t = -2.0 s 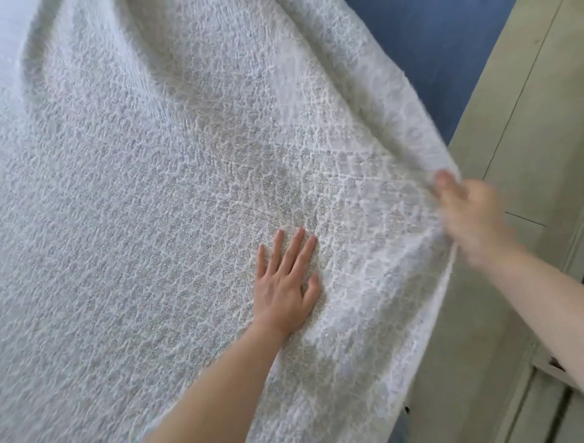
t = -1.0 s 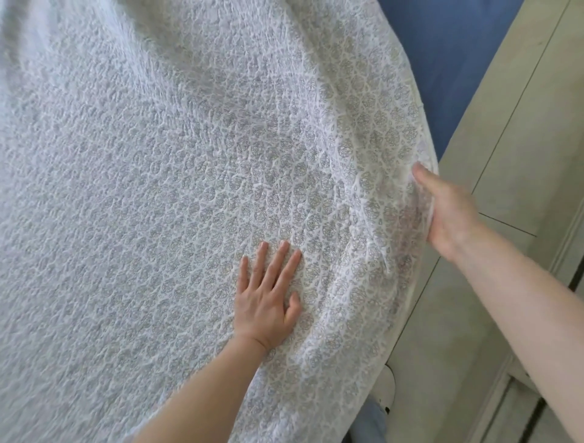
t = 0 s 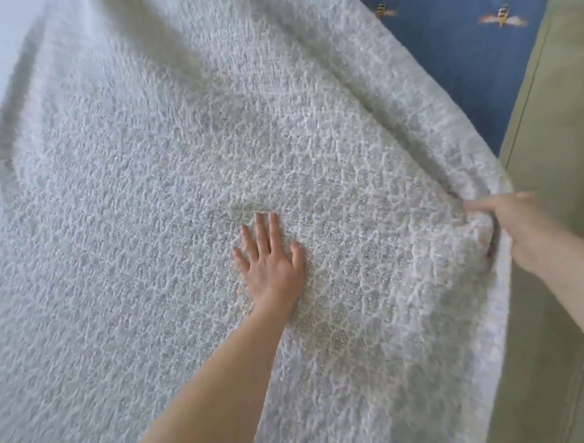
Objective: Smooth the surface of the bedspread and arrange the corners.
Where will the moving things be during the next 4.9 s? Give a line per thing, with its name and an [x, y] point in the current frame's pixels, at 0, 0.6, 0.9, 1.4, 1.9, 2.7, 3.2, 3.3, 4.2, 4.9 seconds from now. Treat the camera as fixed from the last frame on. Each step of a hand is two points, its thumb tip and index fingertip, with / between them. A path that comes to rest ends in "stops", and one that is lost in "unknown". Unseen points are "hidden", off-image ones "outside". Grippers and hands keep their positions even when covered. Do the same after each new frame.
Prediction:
white quilted bedspread: [246, 228] [261, 203] [275, 200] [293, 171] [313, 172] [337, 126] [338, 108] [338, 95] [347, 21] outside
left hand: [292, 240]/[267, 214] [290, 241]/[267, 213] [293, 200]/[272, 175] [455, 181]/[416, 150] [441, 162]/[415, 140] [399, 155]/[370, 129] [395, 161]/[368, 133] [395, 162]/[369, 135] [380, 48]/[354, 29] [378, 51]/[355, 29]
right hand: [461, 195]/[469, 194] [471, 130]/[475, 147] [503, 152]/[504, 159] outside [516, 198]/[506, 201] [501, 68]/[507, 77] [499, 26]/[502, 52] [494, 3]/[492, 31] outside outside

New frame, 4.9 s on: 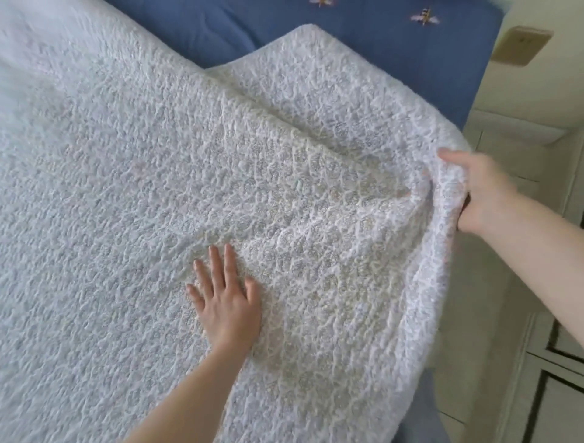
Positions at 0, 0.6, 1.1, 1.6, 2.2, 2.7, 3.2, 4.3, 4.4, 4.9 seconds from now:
white quilted bedspread: [219, 233] [268, 193] [297, 163] [341, 126] [329, 94] [317, 76] [341, 22] outside outside outside
left hand: [245, 276]/[222, 247] [336, 178]/[304, 157] [359, 146]/[332, 122] [402, 123]/[379, 93] [399, 84]/[377, 53] [404, 35]/[385, 25] outside/[407, 0] outside outside outside
right hand: [424, 158]/[417, 164] [507, 78]/[464, 113] [520, 131]/[512, 127] [582, 78]/[570, 86] [523, 9]/[526, 23] outside/[577, 11] outside outside/[489, 2] outside outside

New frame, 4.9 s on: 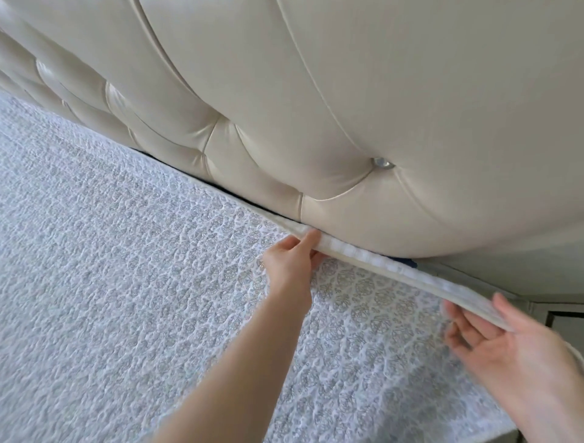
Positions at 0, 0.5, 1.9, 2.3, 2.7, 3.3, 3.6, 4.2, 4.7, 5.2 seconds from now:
white quilted bedspread: [169, 297] [169, 300] [154, 297] [158, 291] [142, 266] [146, 263] [144, 268] [126, 298] [115, 373] outside
left hand: [320, 236]/[321, 238] [332, 241]/[336, 232] [383, 269]/[371, 233] [296, 243]/[296, 214] [281, 230]/[275, 202] [276, 219]/[281, 207] [253, 239]/[254, 214] [151, 273]/[129, 258] [156, 398]/[124, 394] outside
right hand: [487, 291]/[461, 291] [456, 280]/[442, 271] [378, 293]/[390, 251] [343, 290]/[370, 251] [298, 258]/[313, 217] [295, 264]/[317, 218] [292, 260]/[318, 217] [171, 232]/[167, 204] [101, 322]/[88, 300] [45, 377]/[38, 346]

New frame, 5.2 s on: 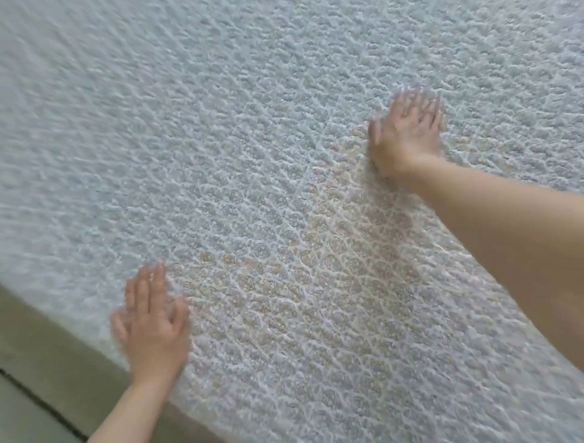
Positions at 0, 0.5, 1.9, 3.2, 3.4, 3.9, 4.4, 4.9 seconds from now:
white quilted bedspread: [301, 206] [238, 196] [58, 170] [5, 121] outside outside outside outside
left hand: [180, 299]/[161, 266] [98, 310]/[97, 350] outside/[6, 289] outside outside outside outside outside
right hand: [380, 119]/[410, 95] [248, 157]/[254, 124] [48, 155]/[58, 123] outside outside/[10, 56] outside outside outside

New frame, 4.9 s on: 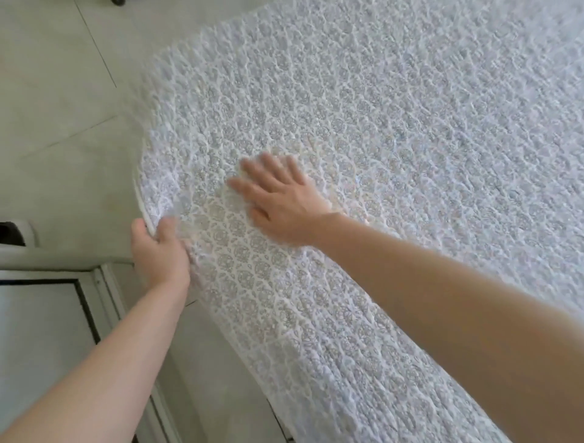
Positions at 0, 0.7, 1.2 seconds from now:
white quilted bedspread: [374, 192] [387, 206] [485, 267]
left hand: [163, 216]/[160, 225] [237, 146]/[225, 111] [297, 349]/[301, 305]
right hand: [244, 204]/[232, 172] [338, 157]/[349, 123] [336, 412]/[328, 358]

